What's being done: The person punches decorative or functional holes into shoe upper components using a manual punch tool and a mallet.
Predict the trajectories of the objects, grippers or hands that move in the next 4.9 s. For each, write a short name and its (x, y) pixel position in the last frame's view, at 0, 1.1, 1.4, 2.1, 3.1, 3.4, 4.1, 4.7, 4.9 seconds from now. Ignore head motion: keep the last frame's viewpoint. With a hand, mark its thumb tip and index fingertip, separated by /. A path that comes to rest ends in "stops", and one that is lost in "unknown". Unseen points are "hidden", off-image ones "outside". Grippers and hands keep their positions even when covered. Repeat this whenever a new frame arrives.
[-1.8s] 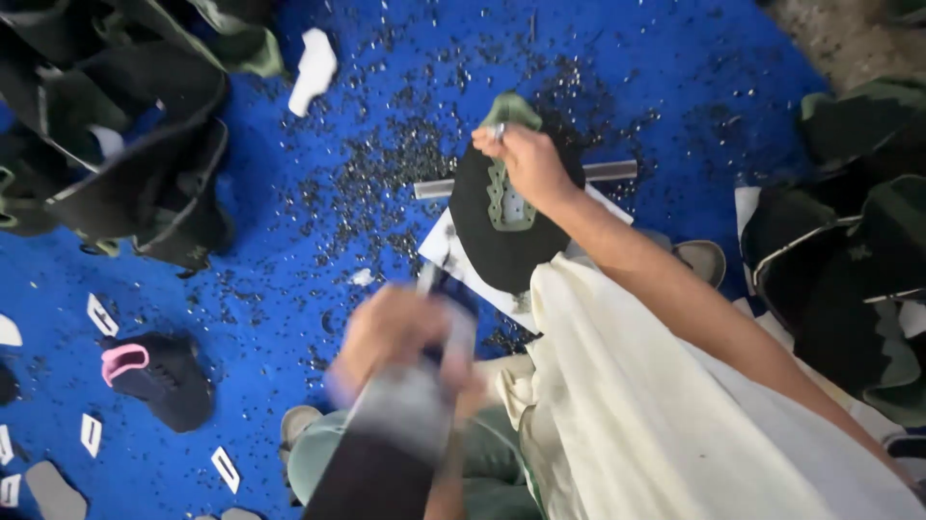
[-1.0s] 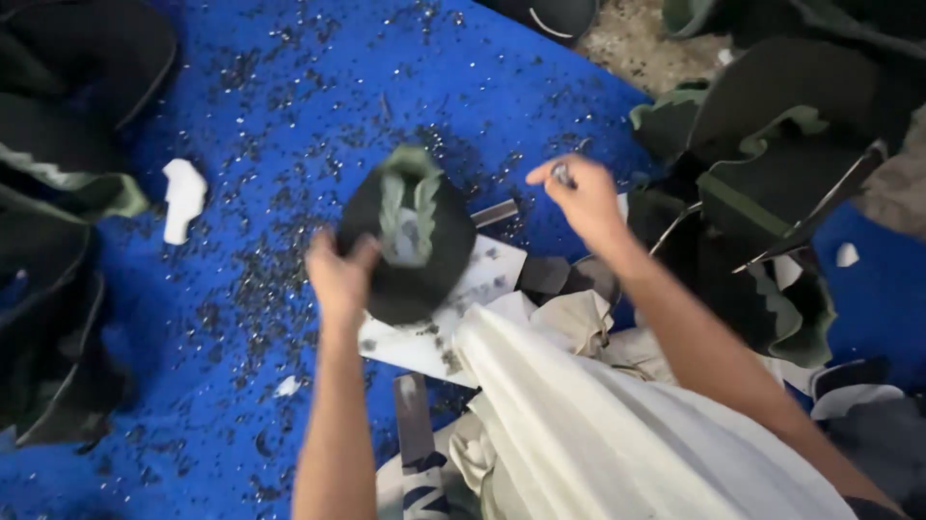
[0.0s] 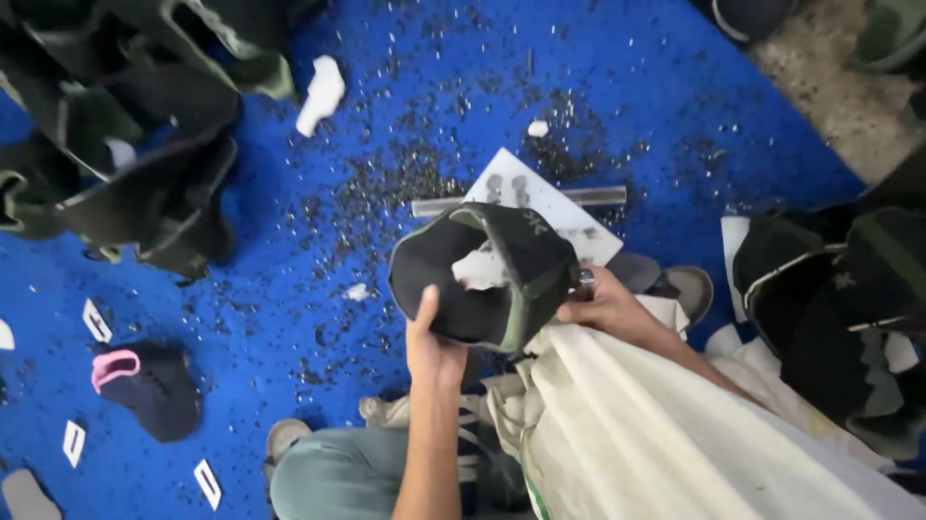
small metal hole punch: (583, 277) (551, 270) (554, 268) (518, 199) (517, 181) (516, 209) (531, 142) (529, 131) (521, 142)
flat metal striking bar with wrapped handle: (470, 419) (470, 419) (467, 411) (461, 393) (391, 417) (483, 290) (436, 287) (412, 292) (426, 386)
black shoe upper with green trim: (485, 274) (503, 207) (514, 202) (508, 212) stops
left hand: (419, 290)/(427, 270) (481, 279)/(501, 251) (517, 299)/(517, 270) (487, 441)/(443, 381) (482, 397)/(406, 355) (503, 331)/(476, 313) (490, 327)/(452, 313) (487, 331)/(441, 319) (482, 326)/(448, 317)
right hand: (556, 309)/(544, 286) (546, 278)/(530, 236) (562, 268)/(541, 242) (512, 212)/(508, 212) (511, 196)/(505, 198) (521, 217)/(504, 205) (525, 136)/(517, 144) (523, 125)/(517, 134) (511, 152)/(508, 148)

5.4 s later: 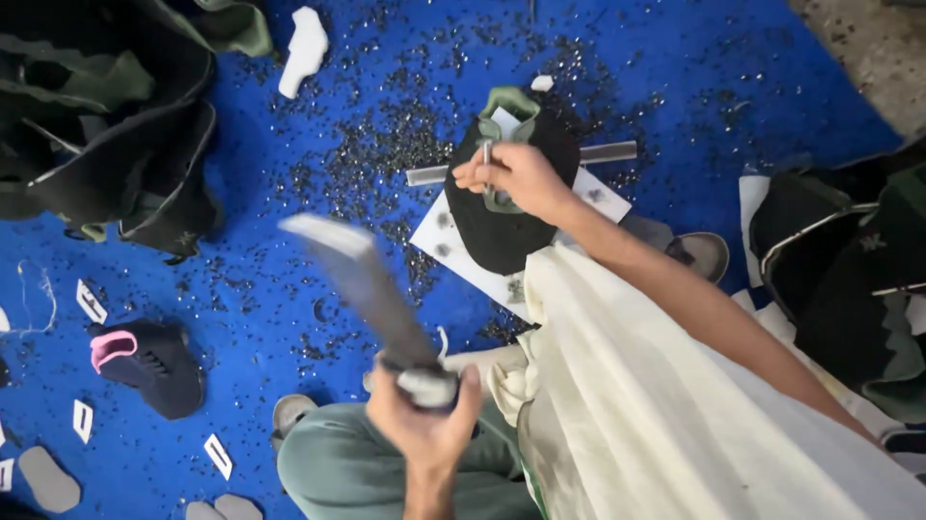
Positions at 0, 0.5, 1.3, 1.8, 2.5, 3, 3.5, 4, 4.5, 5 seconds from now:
small metal hole punch: (488, 159) (487, 168) (492, 127) (491, 108) (469, 132) (630, 165) outside (792, 213) (590, 141) (592, 244)
flat metal striking bar with wrapped handle: (398, 339) (458, 282) (391, 422) (389, 429) (428, 270) (490, 377) stops
black shoe upper with green trim: hidden hidden hidden hidden hidden hidden outside (540, 169) (459, 244) (513, 263)
black shoe upper with green trim: hidden hidden hidden hidden hidden hidden hidden (607, 115) (531, 128) (824, 63)
left hand: (469, 368)/(425, 360) (484, 320)/(458, 312) (456, 349)/(405, 356) (473, 325)/(419, 322) (467, 276)/(440, 266) (456, 343)/(416, 309) outside (496, 225)/(474, 185) (421, 283)/(417, 269) (473, 275)/(463, 245)
right hand: (480, 160)/(468, 163) (473, 186)/(468, 177) (481, 136)/(478, 140) (479, 118)/(474, 123) (465, 140)/(463, 129) (648, 149)/(619, 157) outside (568, 281)/(554, 260) (574, 160)/(574, 100) (578, 293)/(548, 217)

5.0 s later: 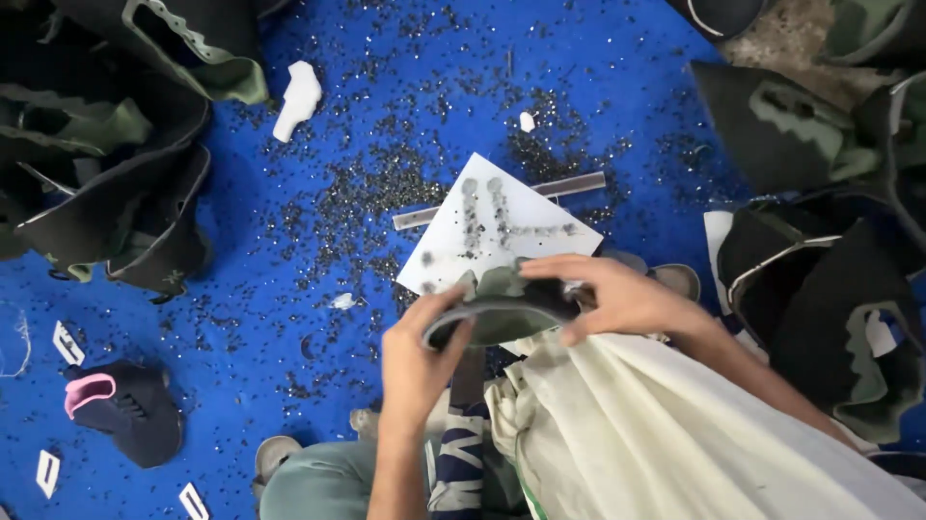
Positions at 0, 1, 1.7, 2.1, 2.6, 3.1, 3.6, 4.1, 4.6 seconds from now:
small metal hole punch: (574, 289) hidden (609, 191) (615, 206) (522, 203) (520, 212) (516, 239) (519, 193) (524, 172)
flat metal striking bar with wrapped handle: (463, 426) (463, 426) (463, 426) (463, 426) (483, 399) (471, 400) (492, 313) (413, 471) (422, 361)
black shoe upper with green trim: (499, 306) (490, 233) (502, 223) (505, 218) stops
left hand: (462, 318)/(454, 289) (499, 330)/(496, 289) (464, 250)/(420, 228) (468, 239)/(433, 198) (502, 441)/(462, 385) (498, 448)/(451, 391) (512, 352)/(480, 341) (508, 415)/(446, 396) (495, 369)/(458, 361)
right hand: (562, 336)/(533, 263) (542, 291)/(521, 256) (611, 189)/(593, 165) (616, 203)/(606, 180) (514, 210)/(512, 212) (517, 223)/(497, 210) (515, 241)/(495, 225) (512, 203)/(508, 206) (518, 170)/(512, 173)

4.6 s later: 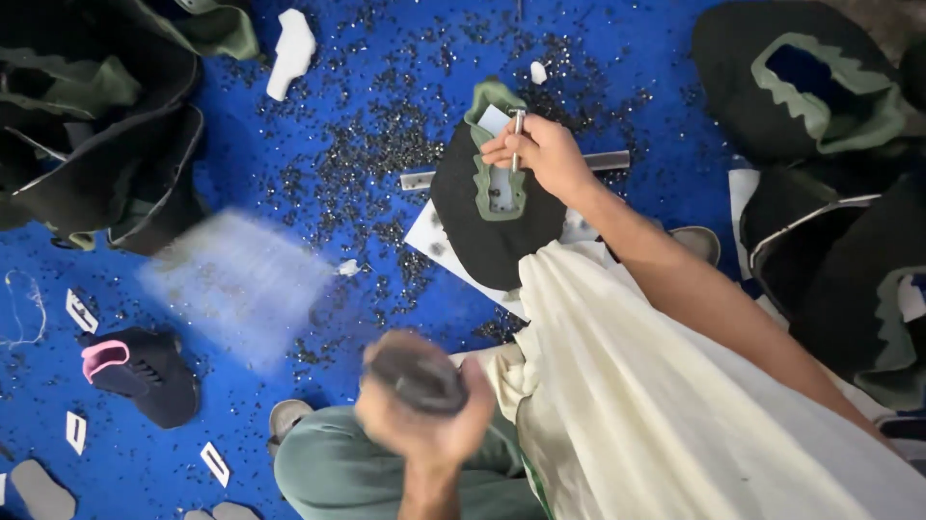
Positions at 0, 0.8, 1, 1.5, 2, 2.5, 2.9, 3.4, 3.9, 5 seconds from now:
small metal hole punch: (517, 139) (505, 163) (517, 98) (545, 99) (479, 166) (487, 153) (489, 138) (494, 135) (487, 130) (715, 135)
flat metal striking bar with wrapped handle: (391, 361) (478, 275) (433, 280) (460, 277) (410, 476) (369, 467) (408, 294) (439, 280) (455, 272) (465, 373)
left hand: (477, 361)/(435, 355) (495, 296)/(472, 290) (479, 307)/(450, 305) (495, 311)/(466, 299) (411, 487)/(390, 460) (464, 395)/(420, 381) (464, 324)/(431, 320) (478, 310)/(450, 306) (484, 298)/(457, 287) (433, 245)/(394, 228)
right hand: (510, 136)/(503, 140) (495, 167)/(486, 151) (507, 96)/(501, 106) (545, 88)/(532, 97) (474, 183)/(463, 180) (481, 151)/(472, 160) (485, 129)/(474, 140) (486, 124)/(477, 138) (473, 135)/(464, 136) (682, 147)/(676, 116)

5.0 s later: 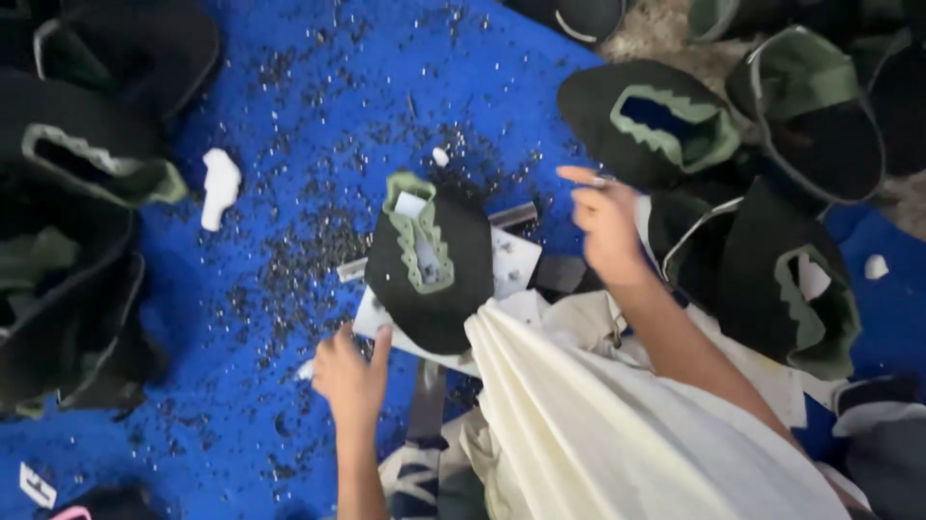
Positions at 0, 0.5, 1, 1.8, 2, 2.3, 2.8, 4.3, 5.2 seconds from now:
small metal hole punch: (600, 182) (588, 198) (552, 250) (507, 316) (485, 284) (449, 232) (436, 257) (440, 220) (436, 183)
flat metal striking bar with wrapped handle: (421, 448) (421, 448) (421, 448) (421, 448) (424, 446) (428, 444) (388, 444) (327, 501) (379, 360)
black shoe upper with green trim: (651, 123) (487, 172) (430, 281) (440, 265) (443, 265) (437, 260) stops
left hand: (387, 331)/(349, 324) (272, 192)/(169, 160) (389, 290)/(380, 276) (449, 349)/(461, 311) (464, 359)/(459, 318) (461, 481)/(415, 428) (455, 483)/(391, 439) (413, 429)/(370, 435) (438, 375)/(408, 379)
right hand: (578, 197)/(565, 174) (562, 209)/(550, 192) (463, 280)/(468, 260) (508, 315)/(477, 287) (507, 310)/(484, 297) (445, 249)/(437, 247) (439, 263)/(420, 260) (433, 227)/(427, 227) (430, 174)/(425, 186)

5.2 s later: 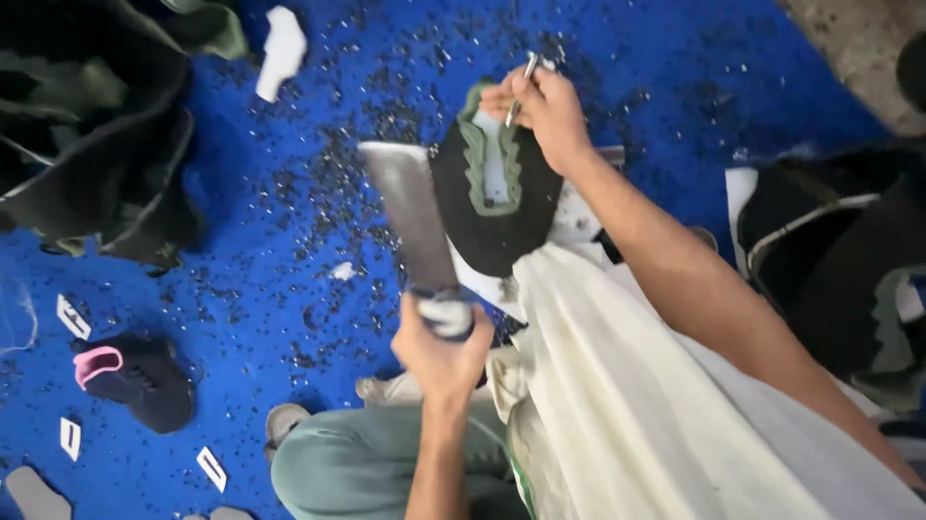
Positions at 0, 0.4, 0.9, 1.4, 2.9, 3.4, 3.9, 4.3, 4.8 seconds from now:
small metal hole punch: (521, 90) (498, 120) (472, 155) (479, 137) (480, 122) (493, 111) (682, 107) outside (589, 184)
flat metal striking bar with wrapped handle: (430, 274) (479, 232) (349, 465) (411, 298) (443, 272) (454, 251) (477, 360) stops
black shoe upper with green trim: (495, 185) (495, 185) (495, 185) (495, 185) (495, 185) (495, 185) (495, 185) outside hidden
black shoe upper with green trim: outside outside outside outside outside outside outside outside (479, 211)
left hand: (478, 303)/(446, 300) (494, 261)/(466, 253) (458, 430)/(418, 416) (464, 323)/(430, 323) (477, 295)/(455, 289) (483, 283)/(451, 270) (431, 242)/(401, 220) outside (437, 229)/(430, 225)
right hand: (517, 77)/(507, 90) (504, 123)/(487, 114) (465, 168)/(456, 170) (469, 133)/(463, 140) (468, 121)/(459, 125) (497, 114)/(482, 105) (660, 117)/(651, 104) outside (549, 219)/(562, 187)

